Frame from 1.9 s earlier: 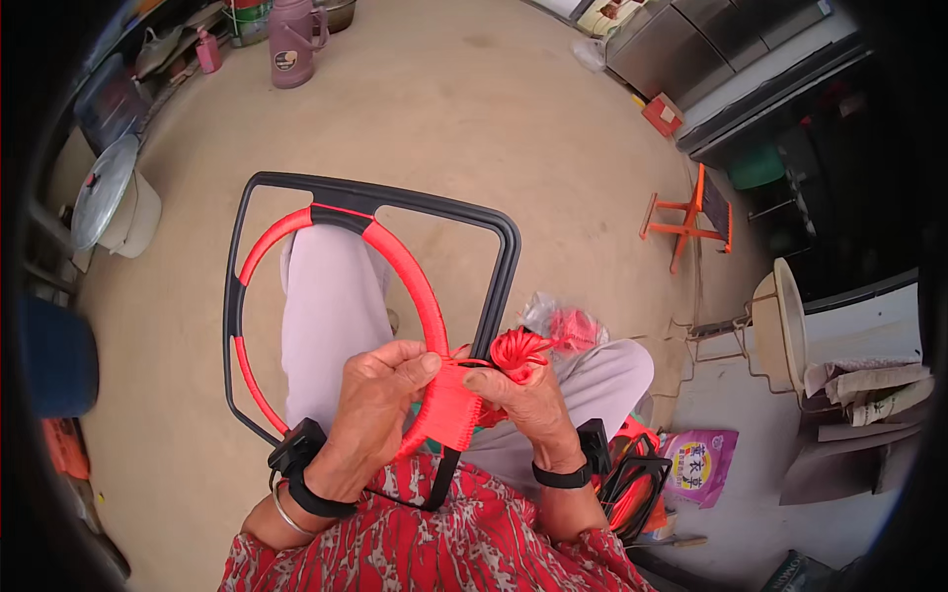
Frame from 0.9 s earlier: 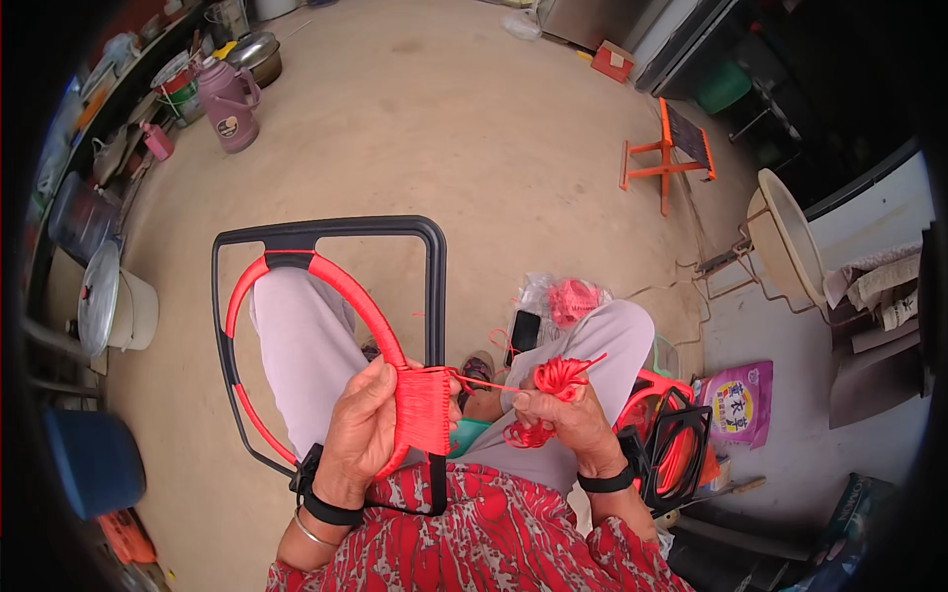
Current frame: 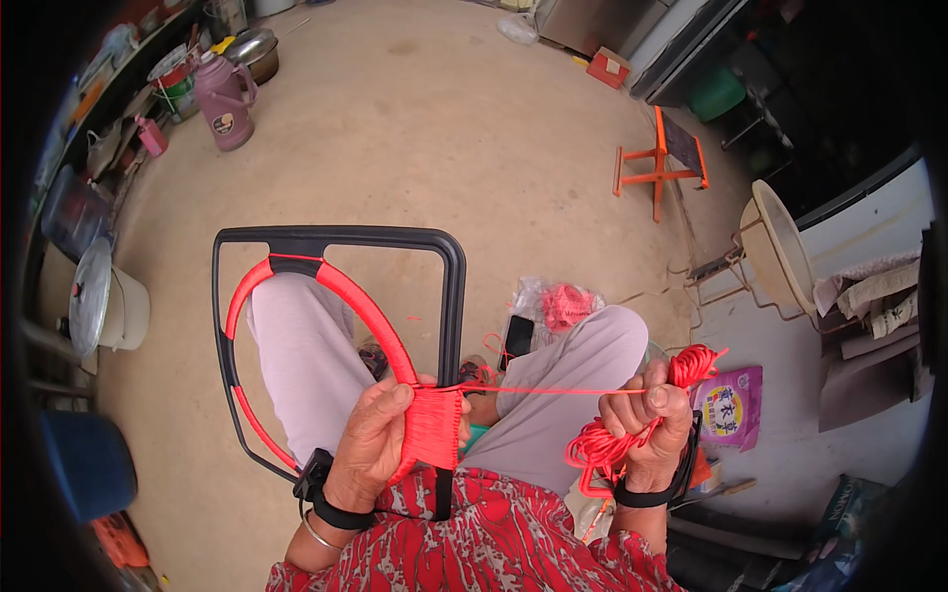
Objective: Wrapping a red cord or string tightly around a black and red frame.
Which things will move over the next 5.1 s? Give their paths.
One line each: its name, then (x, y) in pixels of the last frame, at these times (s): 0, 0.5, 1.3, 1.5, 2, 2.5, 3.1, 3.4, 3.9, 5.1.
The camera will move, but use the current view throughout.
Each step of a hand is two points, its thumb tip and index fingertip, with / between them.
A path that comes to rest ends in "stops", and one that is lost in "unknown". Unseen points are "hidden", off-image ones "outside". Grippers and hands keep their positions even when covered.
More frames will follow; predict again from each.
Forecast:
black frame with red-wrapped ring: (335, 363) (334, 366) (322, 368) (318, 366) (318, 366) (322, 370) (324, 389) (326, 376) (324, 367) (324, 367)
bundle of red cord: (646, 408) (740, 432) (495, 387) (485, 374) (483, 371) (498, 386) (504, 396) (510, 397) (519, 399) (517, 402)
left hand: (399, 387)/(430, 377) (394, 382)/(419, 371) (394, 379)/(400, 366) (388, 378)/(398, 369) (382, 375)/(406, 365) (373, 362)/(417, 364) (414, 377)/(425, 378) (360, 363)/(421, 367) (401, 396)/(423, 387) (403, 393)/(402, 395)
right hand: (656, 391)/(660, 405) (776, 402)/(771, 419) (456, 387)/(450, 363) (445, 378)/(443, 378) (445, 384)/(454, 397) (461, 400)/(473, 408) (465, 408)/(478, 413) (478, 401)/(486, 410) (486, 412)/(495, 415) (479, 419)/(489, 420)

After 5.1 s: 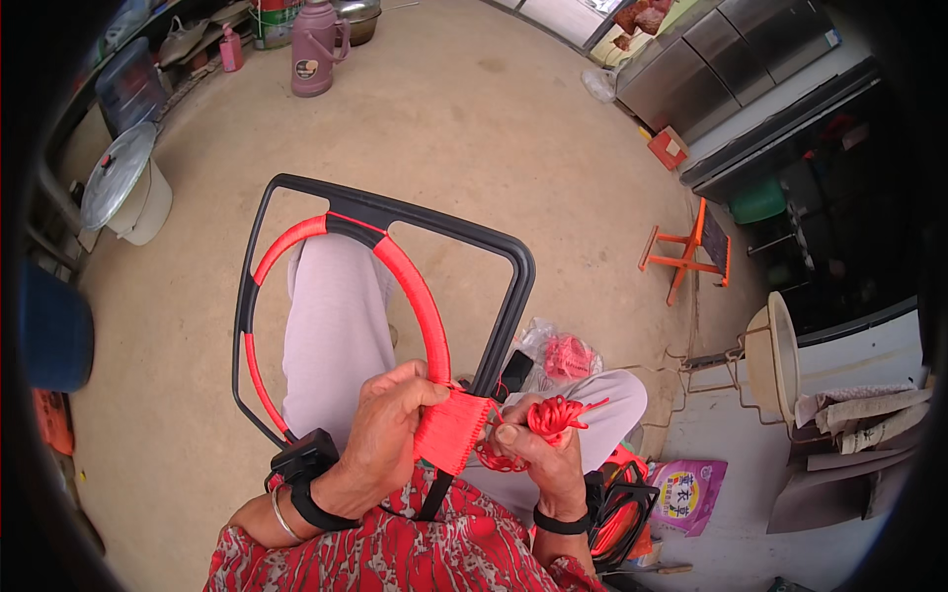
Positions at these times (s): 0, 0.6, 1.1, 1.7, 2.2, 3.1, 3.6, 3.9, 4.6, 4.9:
black frame with red-wrapped ring: (370, 337) (366, 340) (357, 346) (344, 353) (348, 354) (351, 350) (354, 351) (356, 352) (365, 341) (366, 339)
bundle of red cord: (541, 423) (553, 399) (616, 349) (479, 324) (409, 340) (399, 315) (555, 337) (624, 349) (555, 381) (562, 386)
left hand: (442, 386)/(440, 388) (434, 372)/(443, 376) (440, 355)/(445, 362) (437, 353)/(444, 349) (418, 359)/(422, 332) (425, 358)/(443, 350) (426, 356)/(440, 347) (426, 358)/(438, 354) (442, 390)/(456, 381) (446, 396)/(455, 394)
right hand: (503, 429)/(507, 433) (534, 402)/(534, 386) (629, 343)/(611, 309) (472, 345)/(474, 302) (432, 366)/(423, 346) (453, 369)/(447, 350) (611, 350)/(597, 321) (678, 337)/(656, 308) (529, 363)/(527, 354) (532, 380)/(518, 361)

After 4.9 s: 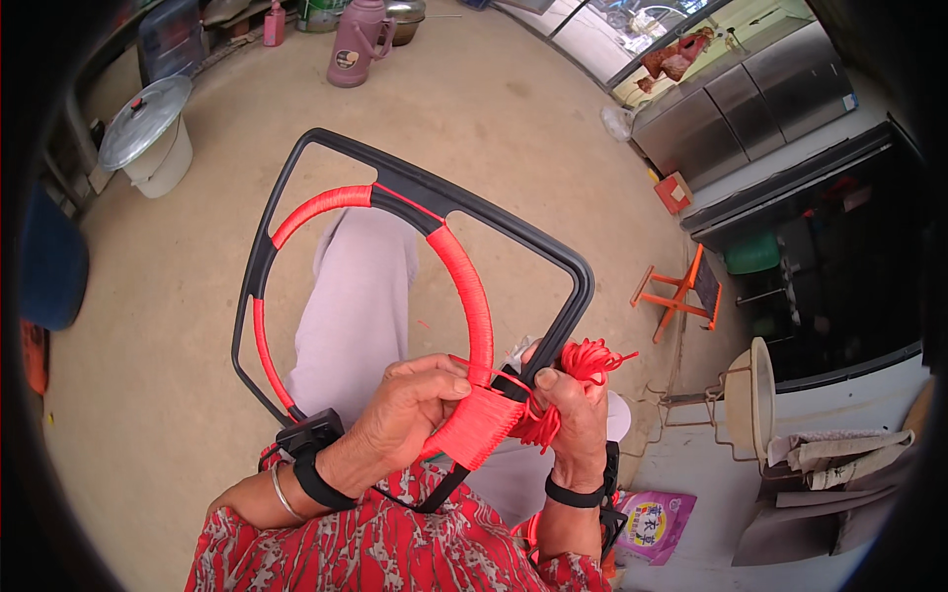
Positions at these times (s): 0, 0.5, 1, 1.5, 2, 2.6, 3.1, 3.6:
black frame with red-wrapped ring: (391, 315) (390, 318) (391, 317) (403, 306) (398, 310) (395, 313) (417, 316) (431, 319)
bundle of red cord: (567, 382) (564, 382) (565, 378) (574, 393) (562, 392) (555, 389) (571, 395) (616, 470)
left hand: (458, 380)/(466, 380) (456, 384)/(464, 383) (459, 375)/(470, 372) (470, 384)/(477, 380) (465, 380)/(471, 377) (468, 367)/(472, 373) (480, 367)/(483, 375) (477, 368)/(478, 372)
right hand: (542, 373)/(529, 355) (541, 372)/(528, 357) (540, 367)/(528, 353) (527, 381)/(531, 374) (502, 385)/(518, 381) (501, 378)/(515, 379) (542, 376)/(536, 381) (640, 455)/(622, 448)

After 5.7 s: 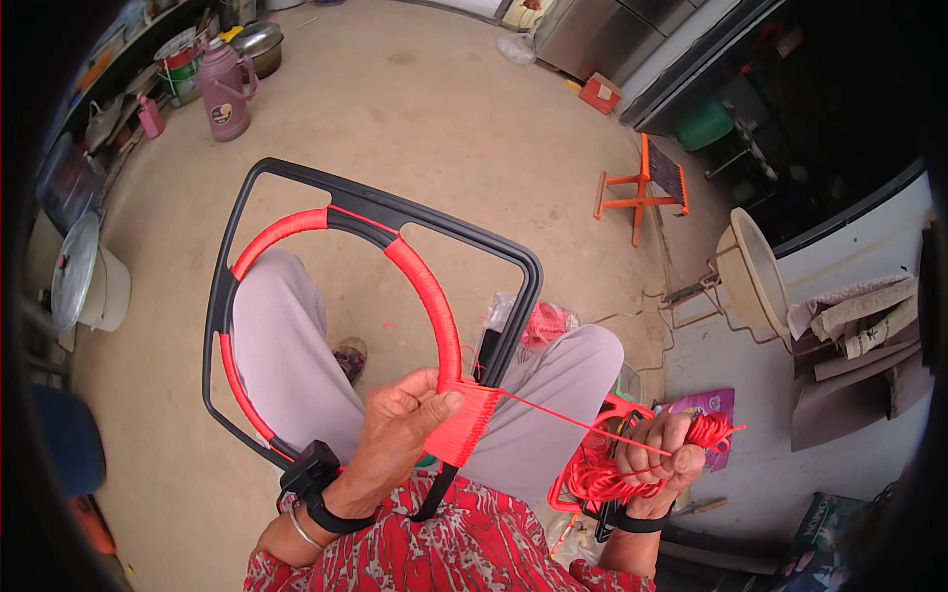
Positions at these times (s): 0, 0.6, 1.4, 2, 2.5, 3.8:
black frame with red-wrapped ring: (358, 332) (344, 348) (347, 337) (351, 328) (342, 332) (334, 343)
bundle of red cord: (649, 460) (636, 462) (599, 416) (607, 423) stops
left hand: (459, 398)/(467, 382) (433, 393)/(429, 375) (422, 382)/(465, 370) (429, 396)/(489, 384) (422, 399)/(479, 370) (414, 398)/(470, 376)
right hand: (682, 458)/(674, 466) (671, 457)/(661, 463) (619, 381)/(623, 401) (635, 388)/(634, 407) stops

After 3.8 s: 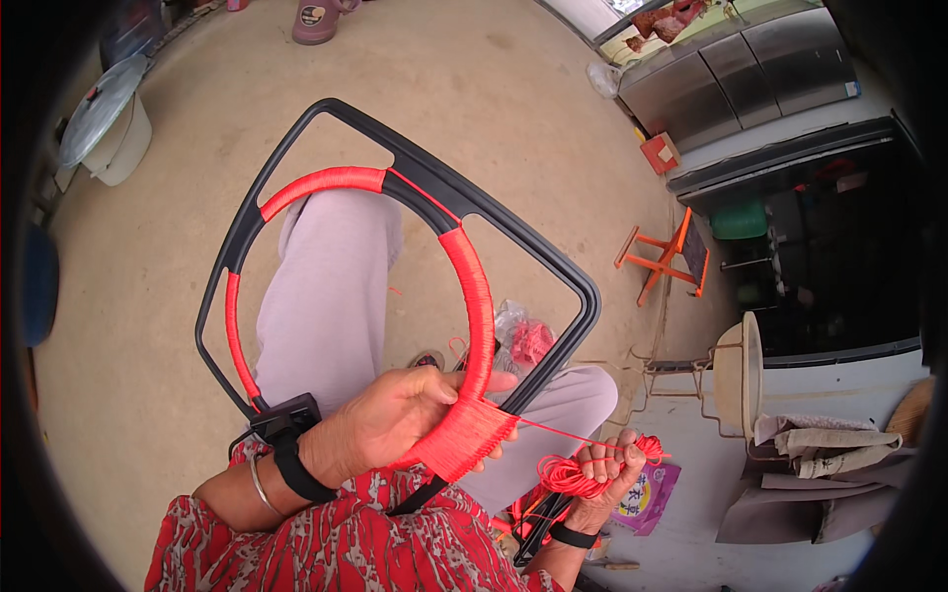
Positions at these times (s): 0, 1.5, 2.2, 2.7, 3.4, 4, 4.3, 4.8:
black frame with red-wrapped ring: (379, 303) (397, 301) (416, 302) (409, 301) (397, 298) (394, 303) (390, 300) (381, 305)
bundle of red cord: (595, 468) (592, 471) (602, 473) (582, 461) (548, 416) (540, 415) (539, 412) (530, 405)
left hand: (453, 393)/(508, 386) (466, 424)/(511, 436) (485, 399)/(491, 402) (472, 367)/(485, 378) (475, 375)/(476, 376) (469, 376)/(472, 379) (471, 381)/(472, 382) (454, 378)/(458, 382)
right hand: (633, 444)/(625, 461) (629, 450)/(621, 466) (639, 452)/(629, 469) (591, 434)/(589, 439) (522, 386)/(517, 389) (512, 389)/(515, 409) (511, 387)/(513, 408) (503, 380)/(501, 403)

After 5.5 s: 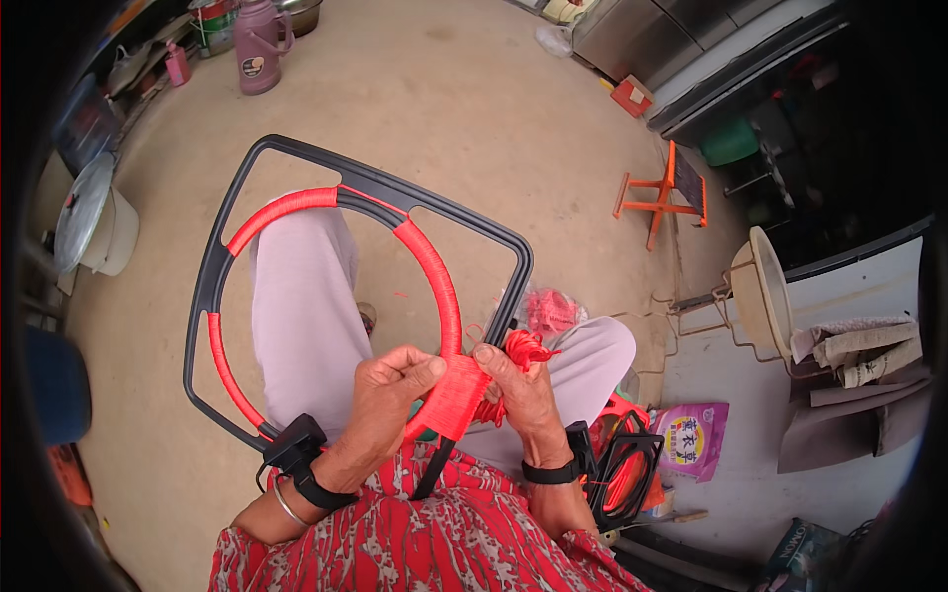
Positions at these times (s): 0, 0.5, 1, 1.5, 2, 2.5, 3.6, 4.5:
black frame with red-wrapped ring: (347, 312) (353, 313) (350, 324) (316, 321) (328, 317) (324, 315) (320, 313) (335, 313)
bundle of red cord: (515, 363) (506, 395) (552, 394) (526, 375) (544, 378) (671, 395) (503, 238) (723, 161)
left hand: (439, 362)/(442, 366) (447, 334)/(447, 346) (480, 333)/(482, 346) (450, 324)/(450, 333) (442, 325)/(453, 344) (419, 309)/(442, 338) (430, 314)/(416, 296) (416, 326)/(392, 273)
right hand: (483, 345)/(498, 368) (501, 363)/(494, 384) (552, 361)/(559, 380) (521, 341)/(531, 358) (532, 358)/(529, 345) (705, 383)/(703, 360) (443, 287)/(435, 267) (752, 109)/(687, 75)

